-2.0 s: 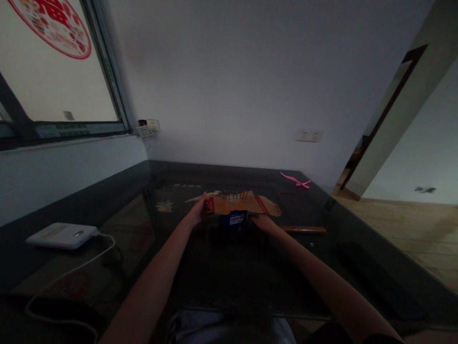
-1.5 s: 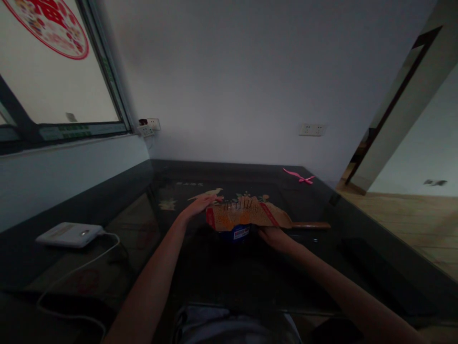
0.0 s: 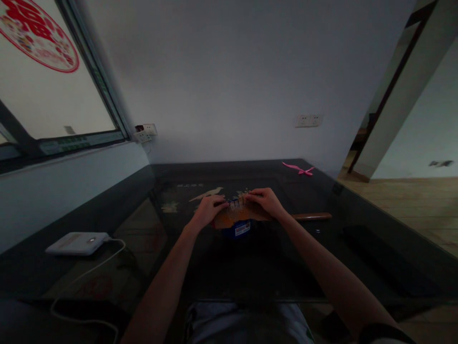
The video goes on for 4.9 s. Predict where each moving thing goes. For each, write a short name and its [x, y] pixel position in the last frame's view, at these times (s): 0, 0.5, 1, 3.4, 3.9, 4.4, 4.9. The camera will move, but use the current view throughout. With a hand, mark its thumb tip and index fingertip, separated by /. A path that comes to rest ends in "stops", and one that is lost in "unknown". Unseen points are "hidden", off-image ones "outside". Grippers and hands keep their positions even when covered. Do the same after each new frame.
bunch of thin metal nails: [231, 204] [228, 202] [183, 208] hidden hidden hidden hidden
left hand: [228, 204]/[228, 206] [226, 198]/[227, 203] [185, 208]/[184, 213] [181, 219]/[181, 218] [184, 219]/[182, 218] [179, 217]/[182, 215] [184, 217]/[182, 218]
right hand: [246, 197]/[245, 200] [246, 197]/[244, 200] [248, 194]/[246, 197] [181, 226]/[181, 224] [174, 242]/[183, 226] [179, 223]/[181, 221] [189, 261]/[182, 261]

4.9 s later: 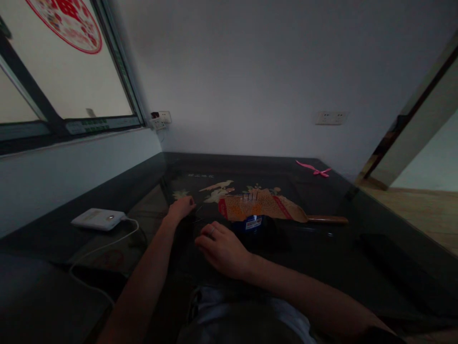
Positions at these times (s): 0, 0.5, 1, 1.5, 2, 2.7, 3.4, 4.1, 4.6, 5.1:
bunch of thin metal nails: [250, 198] [249, 198] [249, 197] [248, 197] [247, 193] [196, 212] hidden hidden hidden hidden
left hand: [194, 205]/[193, 206] [246, 201]/[248, 198] [249, 199]/[248, 200] [247, 198]/[247, 200] [246, 191]/[246, 195] [189, 206]/[191, 206] [191, 207]/[193, 205] [186, 211]/[186, 211] [189, 210]/[188, 208] [188, 207]/[189, 207]
right hand: [201, 248]/[195, 246] [255, 200]/[251, 198] [253, 198]/[249, 199] [252, 193]/[251, 197] [249, 195]/[250, 201] [202, 222]/[201, 224] [204, 212]/[201, 214] [204, 214]/[199, 215] [205, 214]/[199, 215] [195, 227]/[188, 226]

